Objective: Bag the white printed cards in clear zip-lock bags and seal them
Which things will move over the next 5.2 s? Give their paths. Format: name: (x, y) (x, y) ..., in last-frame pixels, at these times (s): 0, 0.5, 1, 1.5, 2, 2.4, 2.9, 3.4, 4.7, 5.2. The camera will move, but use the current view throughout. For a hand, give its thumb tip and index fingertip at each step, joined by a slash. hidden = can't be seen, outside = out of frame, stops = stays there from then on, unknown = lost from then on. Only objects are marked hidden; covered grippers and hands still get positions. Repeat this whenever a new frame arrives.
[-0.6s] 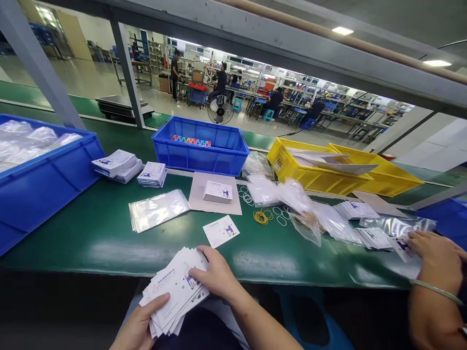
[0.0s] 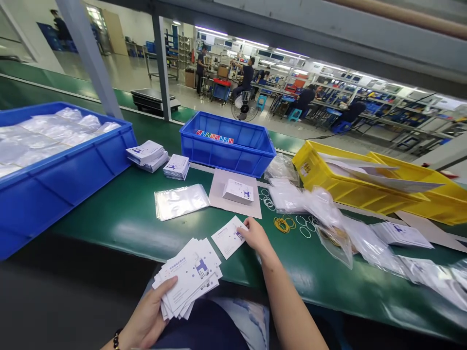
loose bunch of white printed cards: (187, 278) (187, 278) (224, 243) (226, 247) (224, 248) (224, 247) (224, 254) (246, 210) hidden hidden
left hand: (181, 277)/(179, 267) (182, 279)/(183, 263) (211, 254)/(216, 230) (217, 239)/(213, 224) (210, 227)/(213, 224) (200, 246)/(206, 224) (205, 258)/(208, 227) (231, 204)/(230, 191) (224, 165)/(222, 178) (247, 181)/(237, 179)
right hand: (239, 229)/(243, 227) (206, 257)/(207, 241) (236, 253)/(244, 225) (243, 246)/(237, 240) (245, 241)/(238, 236) (246, 244)/(241, 230) (234, 263)/(236, 241) (255, 214)/(254, 209) (249, 186)/(249, 189) (253, 188)/(251, 190)

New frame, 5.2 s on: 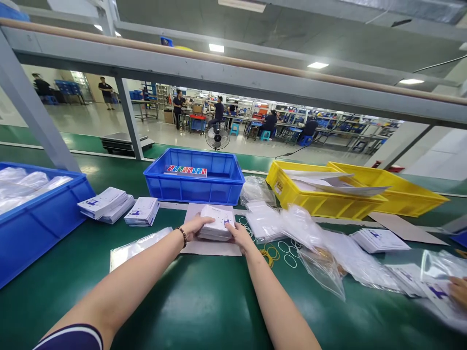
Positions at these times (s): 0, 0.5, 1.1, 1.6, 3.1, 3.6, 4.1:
thick stack of white printed cards: (216, 224) (225, 288) (208, 299) stops
white printed card: hidden hidden hidden hidden hidden (205, 339) (262, 262)
left hand: (217, 217)/(209, 214) (213, 319)/(238, 256) (172, 312)/(184, 262) outside/(187, 264) (203, 320)/(188, 259) unknown
right hand: (225, 222)/(225, 224) (216, 326)/(221, 254) (202, 335)/(216, 266) (202, 326)/(214, 268) (222, 334)/(232, 285) (231, 338)/(219, 334) (285, 272)/(286, 270)

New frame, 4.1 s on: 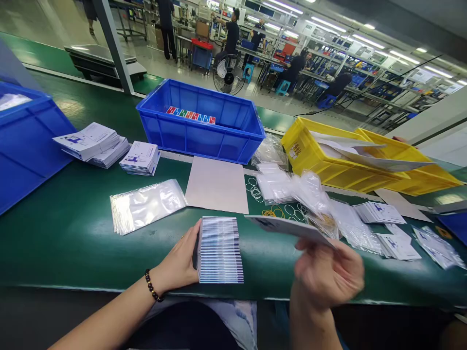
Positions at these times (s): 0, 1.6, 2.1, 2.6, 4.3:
thick stack of white printed cards: (220, 250) hidden (218, 247) (217, 257) (213, 272)
right hand: (321, 243)/(326, 243) (230, 298)/(236, 227) (215, 296)/(231, 229) (215, 268)/(216, 227) (240, 311)/(231, 309)

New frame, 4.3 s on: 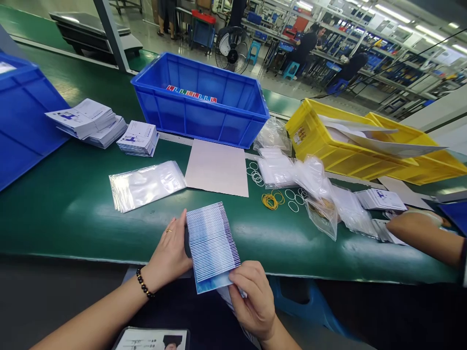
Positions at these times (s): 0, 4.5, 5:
right hand: (237, 281)/(228, 277) (230, 301)/(228, 262) (229, 304)/(227, 267)

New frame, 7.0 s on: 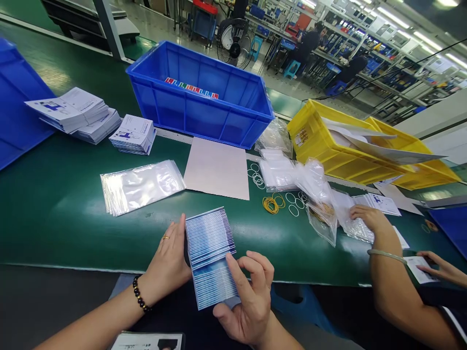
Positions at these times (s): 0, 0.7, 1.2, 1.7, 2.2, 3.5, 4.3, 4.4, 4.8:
right hand: (220, 310)/(229, 254) (217, 306)/(226, 260) (212, 306)/(224, 249) (212, 308)/(222, 257) (210, 305)/(223, 244) (205, 300)/(222, 246) (204, 298)/(223, 239) (203, 295)/(223, 240) (202, 296)/(223, 231)

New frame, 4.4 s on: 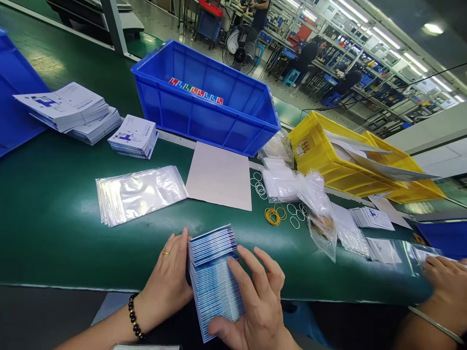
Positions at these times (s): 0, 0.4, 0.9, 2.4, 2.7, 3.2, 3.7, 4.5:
right hand: (210, 329)/(230, 261) (208, 329)/(230, 252) (208, 325)/(230, 258) (204, 318)/(228, 242) (201, 316)/(225, 241) (202, 313)/(226, 249) (230, 310)/(245, 248) outside/(256, 341)

